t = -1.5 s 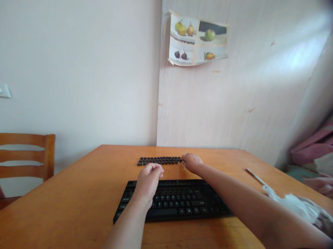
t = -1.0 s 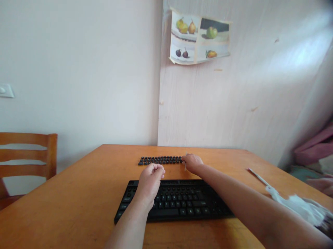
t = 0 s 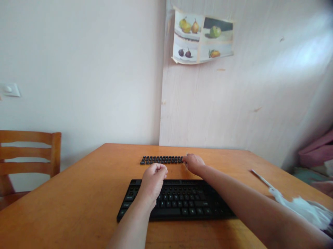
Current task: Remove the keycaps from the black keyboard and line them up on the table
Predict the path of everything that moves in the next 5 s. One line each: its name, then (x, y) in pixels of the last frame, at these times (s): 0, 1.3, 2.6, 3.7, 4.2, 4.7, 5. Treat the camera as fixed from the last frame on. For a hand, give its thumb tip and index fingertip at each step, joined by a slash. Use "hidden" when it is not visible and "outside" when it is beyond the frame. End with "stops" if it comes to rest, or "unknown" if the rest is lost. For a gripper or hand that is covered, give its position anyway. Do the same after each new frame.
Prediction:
wire keycap puller with black handle: hidden (244, 168) (235, 172) (205, 173) (200, 178) (202, 180) (205, 179)
left hand: (167, 169)/(167, 170) (164, 167)/(161, 167) (176, 184)/(171, 182) (190, 222)/(179, 178) (187, 225)/(179, 181) unknown
right hand: (186, 161)/(184, 163) (238, 162)/(238, 169) (227, 168)/(226, 174) (199, 175)/(203, 182) (193, 179)/(198, 186) (195, 181)/(198, 187) (199, 179)/(201, 187)

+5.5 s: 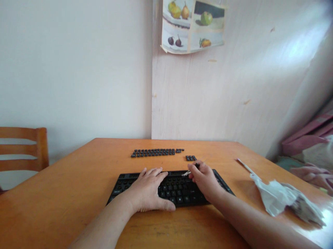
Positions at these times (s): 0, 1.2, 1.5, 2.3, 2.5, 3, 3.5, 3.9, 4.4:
wire keycap puller with black handle: (195, 168) (188, 183) (185, 185) (188, 153) (186, 151) stops
small black keycap: (183, 176) (172, 176) (172, 178) (180, 154) (180, 152) (177, 152) stops
left hand: (173, 210)/(169, 173) (172, 182)/(172, 173) (172, 184)/(172, 172) (167, 176)/(168, 176) (166, 180)/(170, 179) (169, 185)/(172, 184) stops
right hand: (189, 163)/(190, 170) (179, 181)/(176, 178) (177, 185)/(173, 180) (184, 158)/(183, 155) (183, 154)/(182, 152) (180, 154)/(179, 153) (179, 154)/(179, 154) (180, 153)/(179, 152) (184, 153)/(181, 153)

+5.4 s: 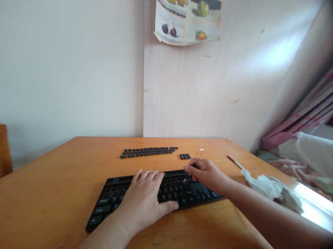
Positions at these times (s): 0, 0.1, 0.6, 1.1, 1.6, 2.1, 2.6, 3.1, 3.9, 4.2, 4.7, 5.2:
wire keycap puller with black handle: (193, 166) (193, 166) (189, 169) (189, 175) (189, 173) (188, 174) (188, 174) (189, 173) (192, 172) (193, 169) (195, 162) (184, 163)
large black Enter keycap: hidden hidden hidden hidden hidden hidden hidden hidden (188, 181) (189, 180) (188, 174) (172, 178)
left hand: (178, 204)/(166, 176) (178, 205)/(166, 176) (179, 217)/(167, 176) (177, 219)/(167, 178) unknown
right hand: (185, 167)/(188, 172) (186, 166)/(189, 173) (186, 175)/(184, 176) (185, 182)/(182, 181) (184, 181)/(185, 181) (184, 182)/(184, 182) (184, 182)/(184, 181) (185, 181)/(186, 181) (187, 180)/(188, 180) (187, 176)/(189, 177) (187, 169)/(186, 167) (176, 174)/(175, 169)

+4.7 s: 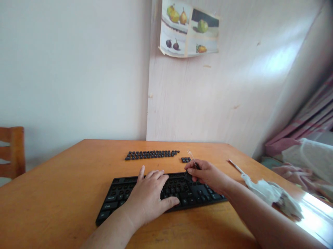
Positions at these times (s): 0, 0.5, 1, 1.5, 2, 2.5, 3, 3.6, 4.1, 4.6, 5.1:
wire keycap puller with black handle: (196, 165) (185, 165) (184, 168) (179, 179) (190, 147) (183, 151) (180, 152) (180, 153) (180, 153) (180, 151) (193, 139)
large black Enter keycap: (188, 176) (173, 178) (169, 175) (168, 172) (182, 150) (179, 153) (177, 155) stops
left hand: (179, 200)/(171, 179) (174, 184)/(177, 175) (171, 176)/(170, 176) (170, 175)/(169, 173) (161, 166)/(160, 166) (155, 161)/(154, 162) (155, 162)/(155, 165) (156, 163)/(156, 165) (156, 163)/(156, 166) (155, 162)/(155, 165) (144, 155)/(144, 157)
right hand: (188, 171)/(187, 170) (177, 174)/(177, 170) (174, 176)/(174, 169) (171, 183)/(172, 174) (183, 156)/(183, 150) (181, 158)/(179, 153) (180, 160)/(178, 155) (180, 160)/(178, 155) (180, 161)/(178, 155) (179, 157)/(178, 153) (189, 129)/(186, 135)

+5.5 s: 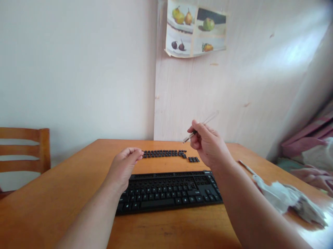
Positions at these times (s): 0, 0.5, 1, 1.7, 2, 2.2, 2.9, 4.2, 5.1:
wire keycap puller with black handle: (196, 131) (199, 128) (202, 127) (170, 150) (152, 166) (145, 168) (132, 176) (132, 179) (141, 167)
wide black keycap: hidden (121, 196) (121, 196) (121, 196) (121, 196) (121, 196) (121, 196) (121, 196) (126, 180)
left hand: (143, 150)/(142, 153) (131, 150)/(130, 152) (122, 153)/(121, 157) (132, 165)/(133, 168) (132, 165)/(134, 168) (133, 166)/(134, 169) (132, 167)/(134, 170) (134, 168)/(135, 172) (131, 165)/(133, 168)
right hand: (196, 121)/(192, 132) (196, 124)/(191, 129) (197, 123)/(193, 129) (163, 150)/(165, 150) (145, 168)/(148, 166) (137, 173)/(142, 169) (126, 183)/(127, 182) (126, 187)/(127, 188) (132, 168)/(134, 173)

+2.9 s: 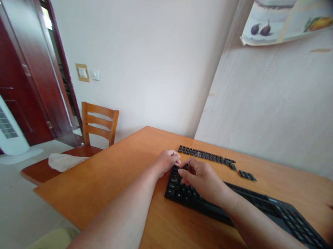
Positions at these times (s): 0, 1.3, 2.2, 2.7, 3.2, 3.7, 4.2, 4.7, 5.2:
wire keycap puller with black handle: (186, 167) (183, 170) (193, 161) (200, 156) (202, 157) (197, 154) (196, 149) (188, 151) (185, 151)
wide black keycap: (173, 181) (173, 181) (179, 169) (187, 161) (185, 156) (184, 154) (186, 152) (181, 154) (179, 154)
left hand: (180, 158)/(180, 160) (181, 159)/(180, 163) (180, 155)/(180, 159) (188, 157)/(187, 159) (184, 155)/(183, 155) (183, 152)/(183, 153) (179, 148)/(178, 150) (171, 149)/(171, 152) (172, 149)/(172, 152)
right hand: (180, 171)/(180, 171) (177, 174)/(177, 176) (186, 159)/(185, 165) (192, 155)/(193, 156) (194, 154)/(193, 155) (189, 156)/(187, 152) (189, 154)/(189, 155) (184, 156)/(184, 156) (183, 156)/(182, 156)

